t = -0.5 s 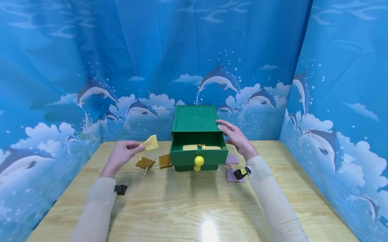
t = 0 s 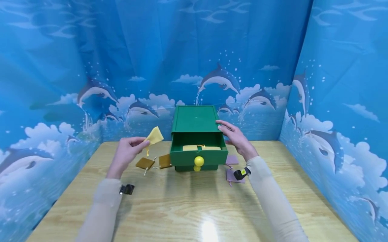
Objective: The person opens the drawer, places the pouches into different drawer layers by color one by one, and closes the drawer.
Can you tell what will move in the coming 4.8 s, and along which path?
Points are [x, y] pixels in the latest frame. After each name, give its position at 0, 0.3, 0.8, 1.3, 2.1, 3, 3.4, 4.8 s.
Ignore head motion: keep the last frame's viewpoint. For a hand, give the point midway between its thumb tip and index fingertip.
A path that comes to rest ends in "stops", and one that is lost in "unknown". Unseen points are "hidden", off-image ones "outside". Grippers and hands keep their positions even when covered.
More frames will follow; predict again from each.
yellow drawstring pouch: [155, 136] [160, 133] [170, 128] [185, 132] [185, 148] stops
left hand: [149, 141] [154, 139] [164, 134] [178, 139] [181, 144] [180, 142] [186, 148] [200, 155]

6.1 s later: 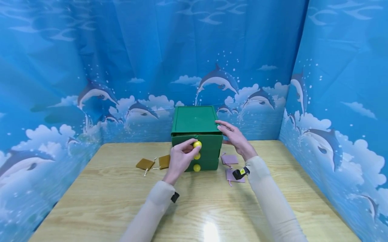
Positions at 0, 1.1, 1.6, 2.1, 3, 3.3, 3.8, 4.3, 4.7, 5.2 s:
green middle drawer with yellow knob: [197, 156] [197, 156] [196, 153] [197, 155] [198, 160] [198, 162] [198, 165] stops
left hand: [200, 144] [196, 150] [200, 155] [202, 158] [202, 167] [202, 170] [203, 174] stops

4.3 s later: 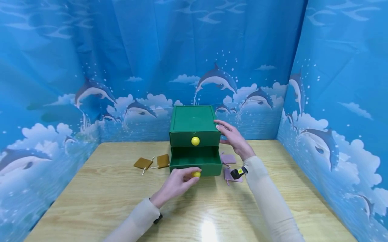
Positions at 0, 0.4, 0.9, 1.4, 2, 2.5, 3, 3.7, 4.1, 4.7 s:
left hand: [201, 175] [201, 175] [200, 176] [201, 176] [192, 174] [181, 162] [170, 152] [164, 154] [161, 157] [162, 159]

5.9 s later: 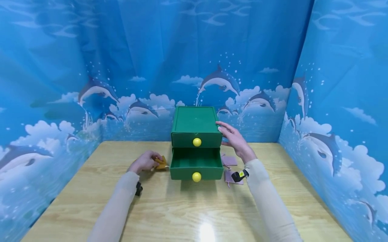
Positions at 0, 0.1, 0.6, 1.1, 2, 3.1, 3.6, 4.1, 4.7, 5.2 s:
brown drawstring pouch: [161, 162] [160, 160] [157, 153] [157, 150] [160, 147] [176, 145] [186, 153] [193, 156] [201, 158] [205, 160]
left hand: [159, 164] [159, 161] [157, 152] [155, 146] [156, 143] [166, 145] [176, 149] [184, 152] [193, 154] [199, 156]

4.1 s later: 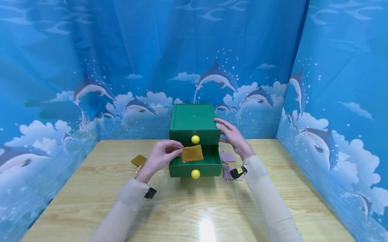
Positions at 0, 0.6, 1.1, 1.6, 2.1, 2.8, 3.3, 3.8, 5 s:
brown drawstring pouch: [192, 153] [200, 156] [204, 157] stops
left hand: [182, 150] [191, 152] [198, 154] [200, 154] [199, 152] [188, 146] [177, 144] [164, 144] [146, 151]

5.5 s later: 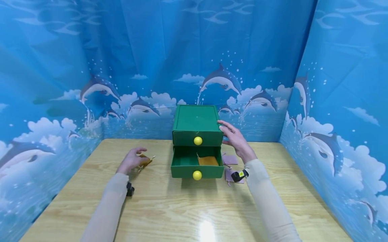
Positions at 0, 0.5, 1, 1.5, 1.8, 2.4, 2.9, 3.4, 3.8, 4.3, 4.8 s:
brown drawstring pouch: [144, 161] [144, 161] [145, 164] [146, 168] [148, 165] [152, 156] [158, 149] [169, 147] [178, 149] [188, 157] [190, 160]
left hand: [146, 154] [145, 159] [147, 164] [148, 164] [150, 162] [153, 152] [156, 144] [164, 144] [174, 146] [185, 154] [187, 157]

